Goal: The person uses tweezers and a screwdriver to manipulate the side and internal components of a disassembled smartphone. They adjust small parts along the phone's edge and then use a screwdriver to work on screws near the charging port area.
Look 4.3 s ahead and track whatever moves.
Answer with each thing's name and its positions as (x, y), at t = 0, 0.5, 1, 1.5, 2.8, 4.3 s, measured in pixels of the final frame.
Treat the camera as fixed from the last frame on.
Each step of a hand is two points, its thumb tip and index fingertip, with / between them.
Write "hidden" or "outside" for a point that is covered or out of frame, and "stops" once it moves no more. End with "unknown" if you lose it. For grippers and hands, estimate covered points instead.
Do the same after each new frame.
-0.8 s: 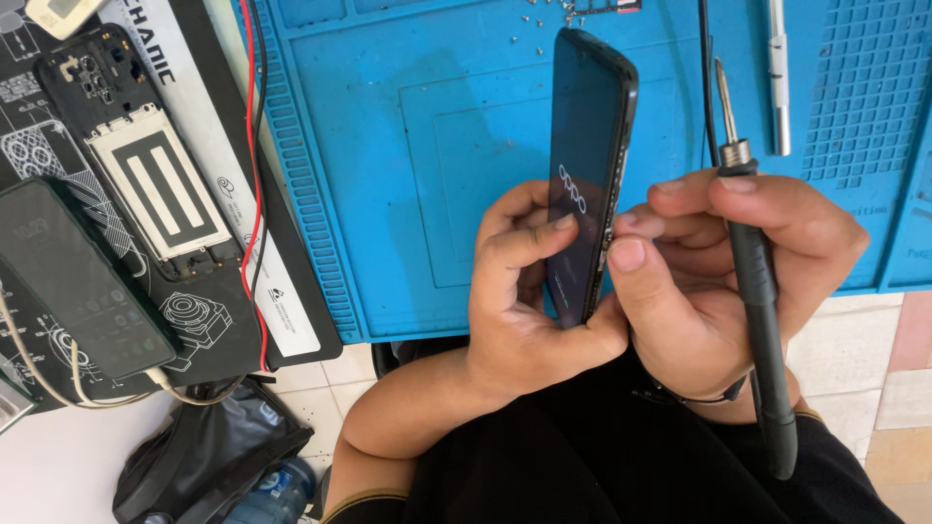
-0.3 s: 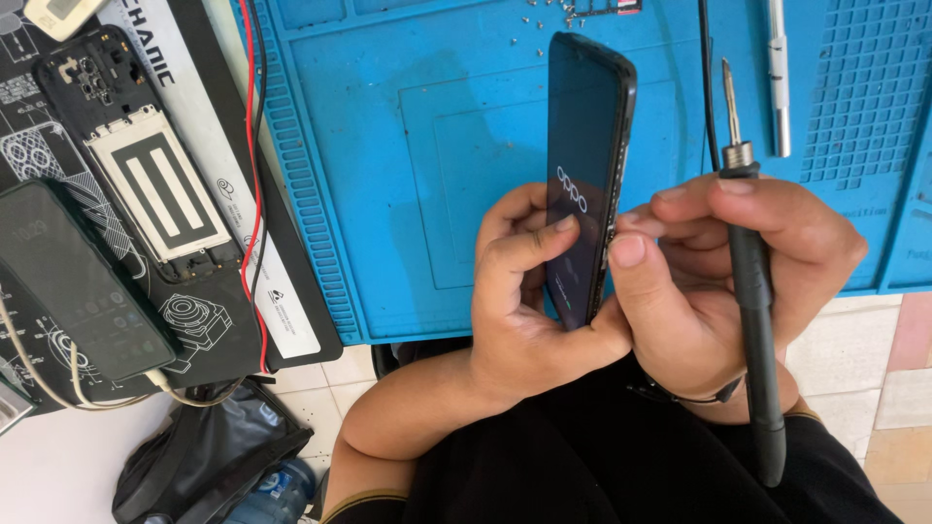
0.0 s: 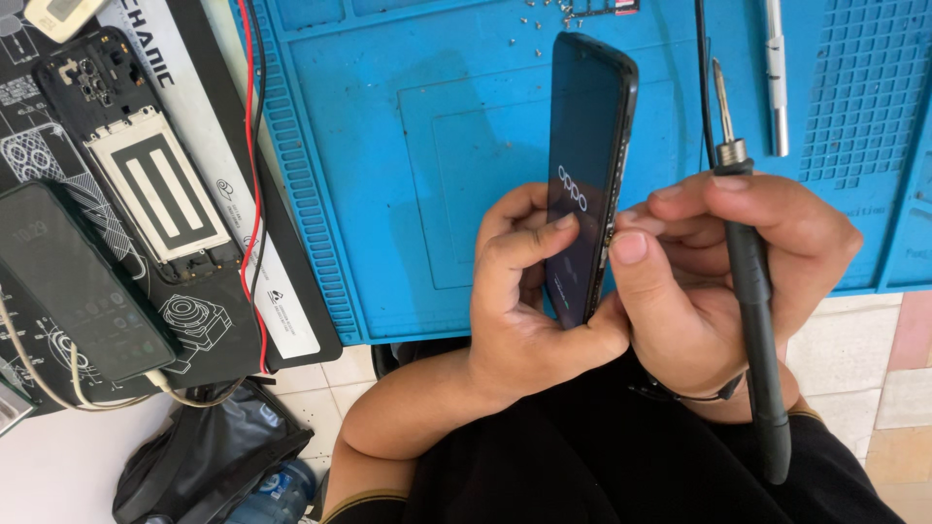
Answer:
right hand: (630, 234)/(736, 202) (626, 230)/(722, 193) (626, 229)/(717, 188) (625, 233)/(722, 192) (628, 235)/(720, 192) (639, 235)/(716, 184)

